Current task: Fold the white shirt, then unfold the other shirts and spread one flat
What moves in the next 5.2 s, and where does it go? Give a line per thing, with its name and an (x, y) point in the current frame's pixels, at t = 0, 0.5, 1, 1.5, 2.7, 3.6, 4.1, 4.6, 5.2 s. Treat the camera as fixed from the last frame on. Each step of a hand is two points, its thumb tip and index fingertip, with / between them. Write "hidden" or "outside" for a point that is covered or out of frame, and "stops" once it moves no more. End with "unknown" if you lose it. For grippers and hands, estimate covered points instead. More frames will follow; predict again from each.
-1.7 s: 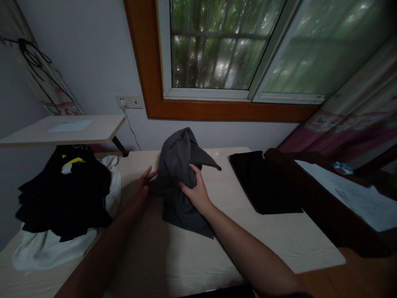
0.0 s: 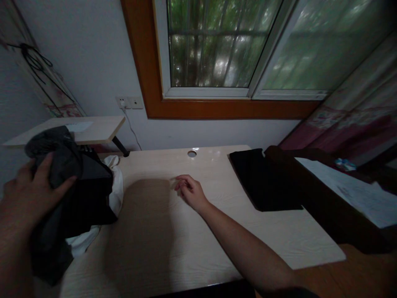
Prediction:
gray shirt with black lettering: hidden (69, 188) (73, 186) (63, 187) (57, 203) stops
black shirt with pink lettering: (262, 180) (262, 180) (262, 180) (262, 180) (262, 180) (265, 180) (216, 170) stops
right hand: (181, 186)/(176, 180) (179, 189)/(173, 182) (178, 190)/(172, 184) (178, 191)/(171, 187) (223, 166)/(222, 159) (235, 168)/(238, 165) (198, 180)/(195, 180) (183, 184)/(182, 179) (195, 177)/(193, 171)

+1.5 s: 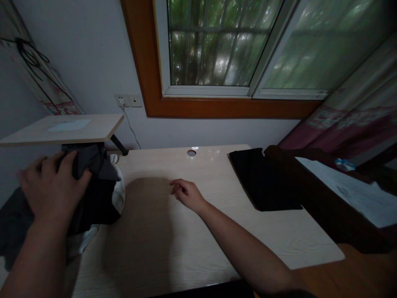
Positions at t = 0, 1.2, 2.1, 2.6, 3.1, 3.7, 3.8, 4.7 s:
gray shirt with black lettering: (59, 186) (53, 202) stops
black shirt with pink lettering: (262, 180) (262, 180) (265, 179) (215, 169) (213, 170) (214, 170) (210, 169) (180, 171)
left hand: (88, 170)/(74, 152) (148, 183)/(149, 175) (148, 184)/(150, 176) (148, 183)/(150, 176) (148, 183)/(150, 176) (147, 183)/(149, 176) (147, 183)/(150, 176) (159, 195)/(166, 189)
right hand: (177, 190)/(170, 186) (223, 165)/(222, 158) (235, 167)/(237, 164) (197, 180)/(194, 179) (182, 184)/(181, 179) (194, 177)/(193, 170) (192, 179)/(190, 173) (195, 175)/(188, 174)

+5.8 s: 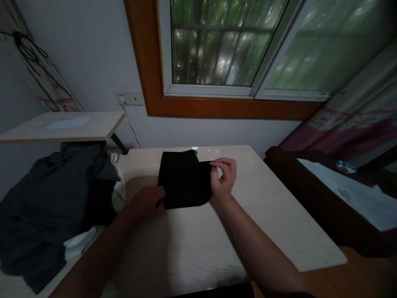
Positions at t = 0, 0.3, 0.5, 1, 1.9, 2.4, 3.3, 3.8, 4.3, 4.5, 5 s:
black shirt with pink lettering: (184, 180) (182, 182) (181, 183) (189, 182) (185, 182) (185, 182) (184, 183) (184, 176) (182, 184) (182, 186) (178, 189)
left hand: (159, 202)/(162, 202) (166, 209)/(167, 210) (168, 201)/(174, 191) (168, 199)/(175, 190) (123, 175)/(123, 170) (130, 172)/(130, 166) (161, 201)/(173, 197) (147, 187)/(153, 184) (114, 180)/(112, 175) (118, 180)/(118, 173) (166, 193)/(170, 184)
right hand: (215, 169)/(212, 164) (187, 178)/(186, 164) (189, 177)/(190, 165) (223, 162)/(226, 156) (199, 188)/(196, 171) (211, 165)/(207, 160) (196, 187)/(180, 179) (195, 179)/(189, 175) (226, 162)/(227, 155) (222, 162)/(221, 153) (182, 197)/(176, 194)

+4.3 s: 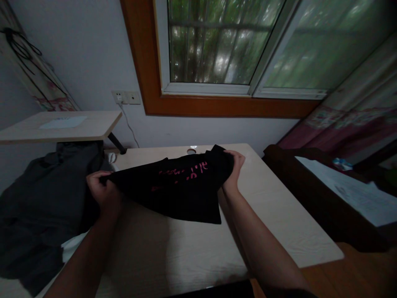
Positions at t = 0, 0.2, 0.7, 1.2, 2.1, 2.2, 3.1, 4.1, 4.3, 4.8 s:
black shirt with pink lettering: (181, 184) (181, 185) (177, 188) (176, 188) (165, 196) stops
left hand: (112, 180)/(109, 175) (116, 181)/(116, 173) (165, 193)/(169, 184) (160, 190)/(164, 186) (137, 188)/(143, 186) (144, 192)/(148, 195) (155, 187)/(158, 174) (151, 191)/(155, 184) (146, 190)/(152, 181) (145, 186)/(150, 179)
right hand: (225, 160)/(226, 154) (221, 161)/(220, 152) (181, 196)/(175, 194) (186, 194)/(182, 192) (211, 163)/(207, 165) (193, 175)/(191, 170) (206, 176)/(201, 172) (203, 178)/(201, 178) (200, 179)/(199, 178) (199, 179)/(197, 177)

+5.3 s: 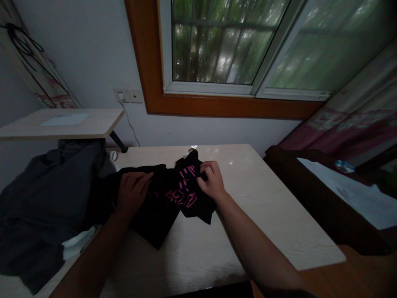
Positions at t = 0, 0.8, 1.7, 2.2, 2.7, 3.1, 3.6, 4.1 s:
left hand: (148, 181)/(152, 174) (151, 180)/(152, 176) (144, 179)/(150, 173) (145, 181)/(152, 174) (147, 184)/(155, 179) (148, 185)/(157, 181) (150, 188)/(159, 183) (166, 202)/(169, 188)
right hand: (201, 177)/(200, 174) (195, 174)/(192, 168) (195, 173)/(193, 169) (195, 173)/(193, 169) (195, 173)/(193, 168) (195, 173)/(192, 168) (195, 172)/(193, 168) (204, 167)/(202, 165)

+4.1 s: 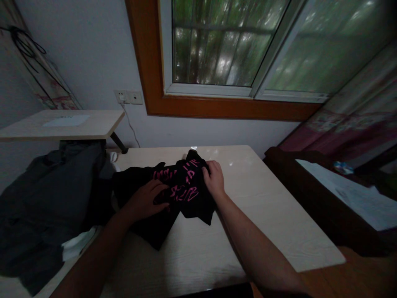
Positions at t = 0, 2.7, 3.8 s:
black shirt with pink lettering: (172, 192) (185, 185) (167, 196)
left hand: (166, 203)/(169, 189) (173, 203)/(165, 171) (162, 196)/(153, 172)

